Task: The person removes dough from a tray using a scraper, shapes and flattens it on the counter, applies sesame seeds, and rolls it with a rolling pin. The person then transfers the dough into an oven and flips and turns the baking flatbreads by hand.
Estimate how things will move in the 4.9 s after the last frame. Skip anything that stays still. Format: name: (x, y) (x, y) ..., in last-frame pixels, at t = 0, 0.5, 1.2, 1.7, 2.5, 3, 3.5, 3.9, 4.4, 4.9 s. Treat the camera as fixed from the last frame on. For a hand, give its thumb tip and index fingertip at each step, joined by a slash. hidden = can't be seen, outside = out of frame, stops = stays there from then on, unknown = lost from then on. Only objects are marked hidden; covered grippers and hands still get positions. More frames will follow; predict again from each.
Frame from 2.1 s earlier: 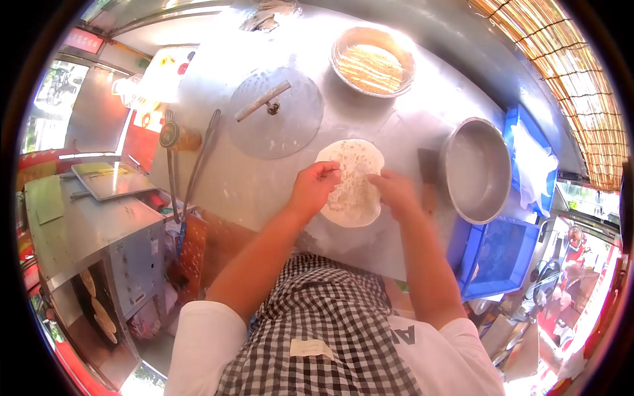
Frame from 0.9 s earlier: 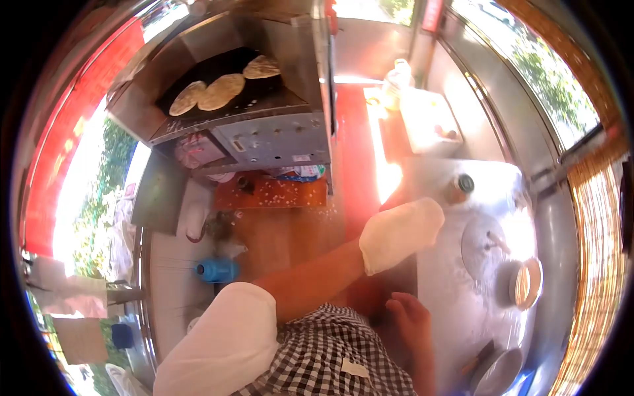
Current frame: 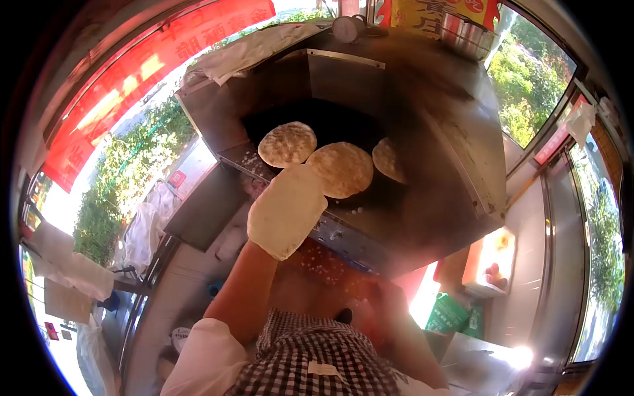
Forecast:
pale sesame dough round: (286, 211) (212, 139) (224, 124) (270, 90) (299, 117) (300, 133) (298, 124) (294, 123) (314, 119) (314, 119)
left hand: (316, 204)/(318, 196) (237, 149)/(242, 139) (242, 148)/(247, 137) (288, 106)/(290, 102) (318, 155)/(324, 137) (317, 137)/(318, 120) (292, 177)/(303, 158) (290, 181)/(304, 156) (289, 160)/(290, 134) (297, 153)/(301, 130)
right hand: (363, 288)/(365, 281) (279, 166)/(290, 149) (275, 137)/(281, 133) (339, 143)/(341, 140) (338, 152)/(339, 149) (326, 157)/(328, 154) (323, 163)/(324, 159) (312, 157)/(313, 154) (312, 160)/(314, 158) (315, 167)/(318, 164)

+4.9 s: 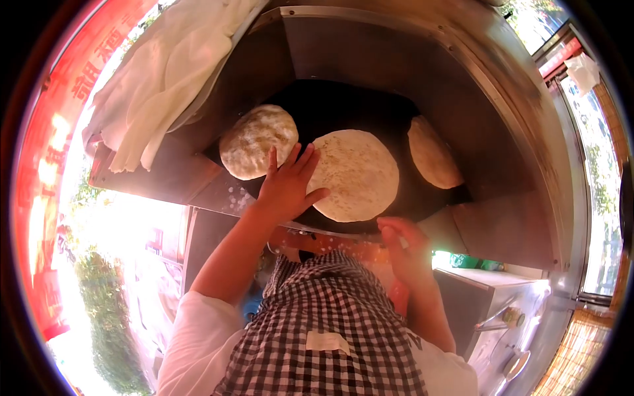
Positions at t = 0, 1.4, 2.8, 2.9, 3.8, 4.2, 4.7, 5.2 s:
golden flatbread: (259, 142) (259, 142) (273, 161) (276, 163) (299, 170) (309, 173) (319, 175) (327, 185)
left hand: (325, 191)/(316, 149) (336, 226)/(337, 188) (289, 180)/(284, 146) (289, 182)/(289, 149) (314, 177)/(311, 147) (329, 185)/(334, 153) (339, 190)/(346, 162) (285, 193)/(280, 171)
right hand: (384, 231)/(384, 222) (374, 226)/(377, 208) (393, 205)/(378, 199) (391, 205)/(376, 199) (398, 204)/(381, 200) (414, 206)/(397, 202) (414, 202)/(397, 198) (427, 206)/(410, 202)

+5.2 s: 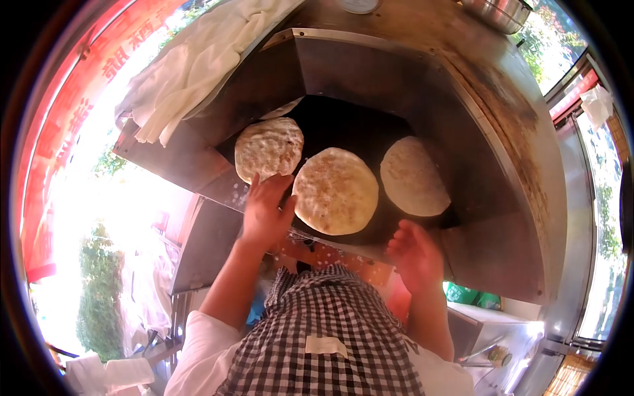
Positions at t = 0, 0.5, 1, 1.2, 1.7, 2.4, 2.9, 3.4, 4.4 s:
golden flatbread with brown spots: (268, 150) (268, 150) (271, 159) (279, 159) (297, 167) (321, 172) stops
left hand: (290, 198)/(289, 178) (243, 194)/(236, 180) (240, 176)/(235, 161) (251, 167)/(246, 150) (273, 177)/(276, 154) (222, 177)/(223, 164) (204, 191)/(205, 186) (201, 203)/(201, 201) (250, 232)/(249, 228)
right hand: (420, 229)/(404, 224) (414, 231)/(398, 225) (375, 258)/(361, 247) (371, 274)/(359, 263) (380, 274)/(368, 264) (399, 270)/(388, 259) (385, 268)/(373, 256) (372, 279)/(361, 267) (438, 288)/(426, 280)

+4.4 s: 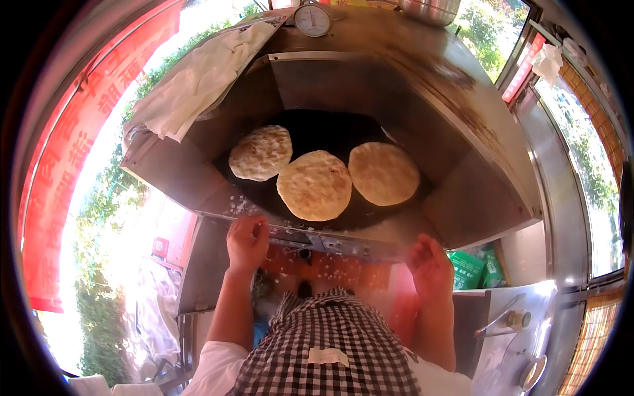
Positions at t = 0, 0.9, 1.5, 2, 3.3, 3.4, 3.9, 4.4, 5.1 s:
golden flatbread with brown spots: (314, 185) (314, 185) (314, 185) (355, 185) (377, 162) (377, 168) (379, 181) (389, 176) (394, 165)
blistered flatbread: (261, 152) (261, 152) (261, 152) (261, 152) (261, 152) (261, 152) (261, 152) (261, 152) (313, 182)
left hand: (264, 224)/(263, 220) (285, 238)/(285, 234) (283, 213)/(282, 205) (312, 207)/(312, 193) (374, 152)/(381, 147) (370, 169)/(377, 165) (367, 188)/(362, 177) (372, 185)/(369, 173) (288, 206)/(284, 192)
right hand: (437, 241)/(424, 238) (445, 243)/(432, 240) (434, 248)/(421, 242) (420, 257)/(409, 251) (449, 270)/(440, 264) (453, 273)/(444, 266) (439, 261)/(429, 256) (438, 262)/(429, 256) (429, 248)/(419, 245)

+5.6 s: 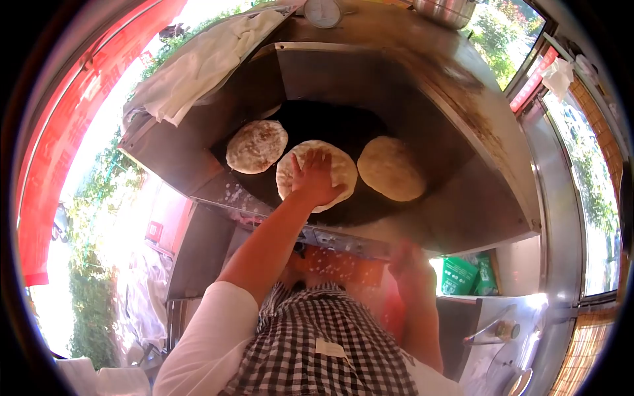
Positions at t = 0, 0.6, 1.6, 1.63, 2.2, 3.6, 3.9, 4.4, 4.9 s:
blistered flatbread: (316, 176) (327, 179) (331, 174) stops
flatbread with browned patch: (257, 147) (257, 147) (257, 147) (257, 147) (274, 166) hidden (295, 178) (337, 181) (337, 181)
left hand: (341, 188)/(327, 154) (337, 207)/(324, 159) (315, 207)/(313, 177) (309, 207)/(306, 179) (272, 173)/(256, 166) unknown
right hand: (414, 248)/(404, 246) (419, 262)/(411, 258) (416, 266)/(407, 263) (417, 266)/(407, 263) (401, 256)/(390, 253) (393, 254)/(384, 252) (394, 254)/(385, 251) (393, 258)/(383, 254) (400, 269)/(392, 267)

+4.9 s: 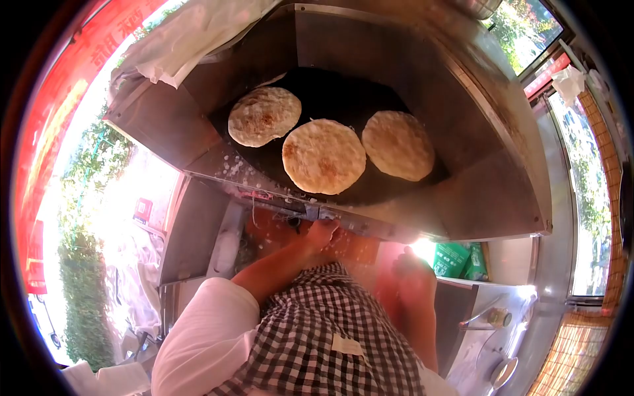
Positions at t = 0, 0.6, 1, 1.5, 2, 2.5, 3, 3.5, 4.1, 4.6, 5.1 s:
mottled flatbread: (265, 116) (265, 116) (265, 116) (265, 116) (265, 116) (265, 116) (285, 135) (294, 143) (315, 147) (319, 155) (319, 155)
left hand: (338, 219)/(340, 228) (338, 222)/(337, 228) (340, 221)/(338, 222) (338, 217)/(337, 223) (340, 217)/(338, 224) (290, 213)/(290, 208) (303, 158)/(295, 123) (305, 165)/(317, 136) (308, 161)/(324, 133) (262, 190)/(263, 165) (220, 270)/(209, 252)
right hand: (414, 255)/(405, 252) (414, 249)/(405, 248) (418, 250)/(408, 248) (421, 253)/(410, 251) (424, 255)/(412, 253) (407, 241)/(397, 239) (398, 237)/(387, 236) (400, 240)/(389, 238) (405, 240)/(393, 238) (402, 234)/(390, 234) (352, 228)/(341, 232)

